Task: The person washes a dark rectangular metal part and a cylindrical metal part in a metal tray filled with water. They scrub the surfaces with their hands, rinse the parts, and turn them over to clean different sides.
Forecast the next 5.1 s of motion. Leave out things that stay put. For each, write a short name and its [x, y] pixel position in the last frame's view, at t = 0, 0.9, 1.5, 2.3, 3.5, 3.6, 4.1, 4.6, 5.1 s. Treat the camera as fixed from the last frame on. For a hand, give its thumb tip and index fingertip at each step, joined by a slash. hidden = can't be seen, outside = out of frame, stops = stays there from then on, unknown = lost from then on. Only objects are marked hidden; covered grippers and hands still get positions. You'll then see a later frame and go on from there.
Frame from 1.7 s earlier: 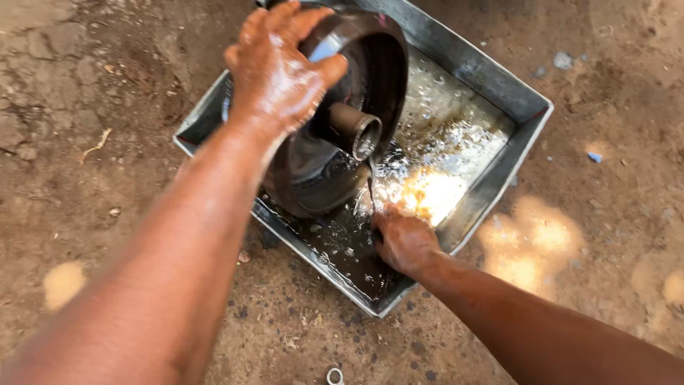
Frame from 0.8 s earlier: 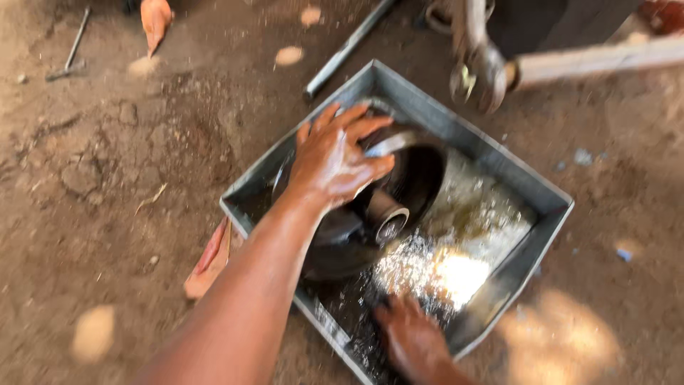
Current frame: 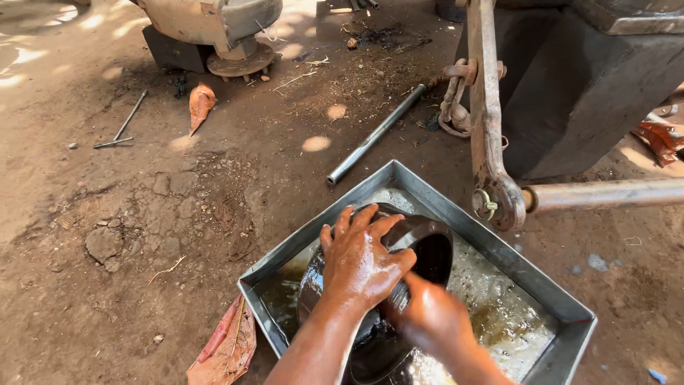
dark round metal drum with cylindrical hub: [374, 289] [383, 293] [381, 290] [380, 292] [383, 288] [384, 293] [390, 281] [390, 270] [393, 270]
small dark scrubbing rag: [398, 296] [443, 302] [425, 307] [457, 341] [452, 333] [448, 339] [411, 366] [392, 369] hidden
left hand: [411, 257]/[401, 217] [411, 251]/[395, 215] [409, 256]/[395, 214] [400, 243]/[382, 209] [414, 261]/[403, 220] [412, 262]/[402, 220] [414, 243]/[397, 203] [414, 216]/[400, 206] [418, 222]/[404, 189]
right hand: [392, 304]/[400, 281] [448, 315]/[447, 325] [417, 307]/[406, 321] [444, 334]/[467, 338] [442, 338]/[453, 327] [436, 358]/[453, 334] outside/[415, 364] outside/[401, 363] [375, 311]/[357, 306]

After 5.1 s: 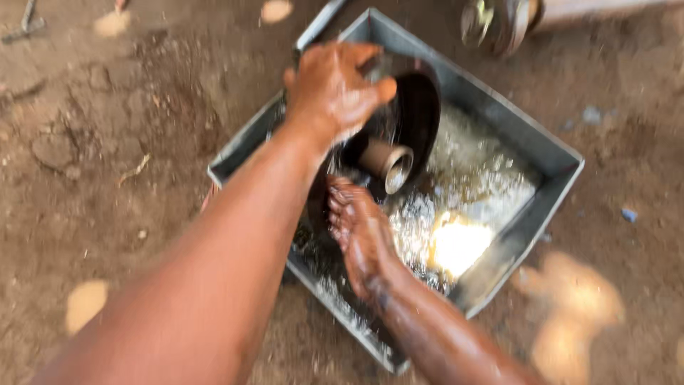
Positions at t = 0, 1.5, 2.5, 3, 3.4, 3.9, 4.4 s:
dark round metal drum with cylindrical hub: [366, 148] [352, 157] [353, 154] [353, 158] [355, 163] [349, 172] [346, 203]
left hand: [390, 86]/[372, 48] [371, 114]/[362, 70] [379, 106]/[365, 66] [376, 105]/[361, 65] [377, 110]/[360, 70] [386, 126]/[365, 78] [420, 194]/[417, 152]
right hand: [350, 194]/[333, 194] [298, 262]/[312, 219] [326, 249]/[344, 201] [345, 227]/[352, 213] [369, 240]/[368, 204] [339, 264]/[338, 235] [297, 274]/[302, 234]

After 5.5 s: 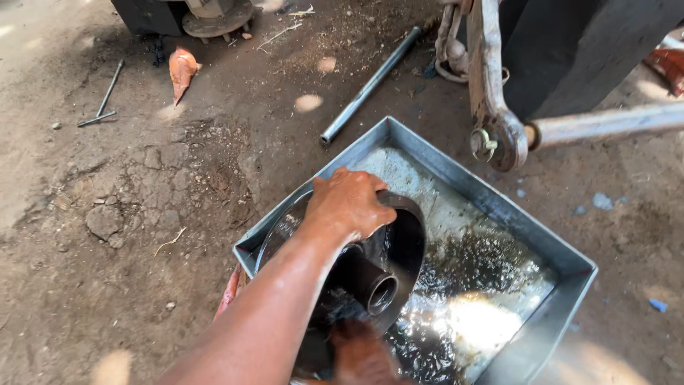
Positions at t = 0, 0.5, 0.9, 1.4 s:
dark round metal drum with cylindrical hub: [347, 273] [361, 262] [376, 269] [377, 254]
left hand: [389, 215]/[383, 188] [401, 220]/[397, 189] [416, 225]/[400, 183] [411, 219]/[416, 174]
right hand: [327, 366]/[354, 296] [294, 369]/[307, 315] [321, 358]/[327, 328] [356, 333]/[361, 287]

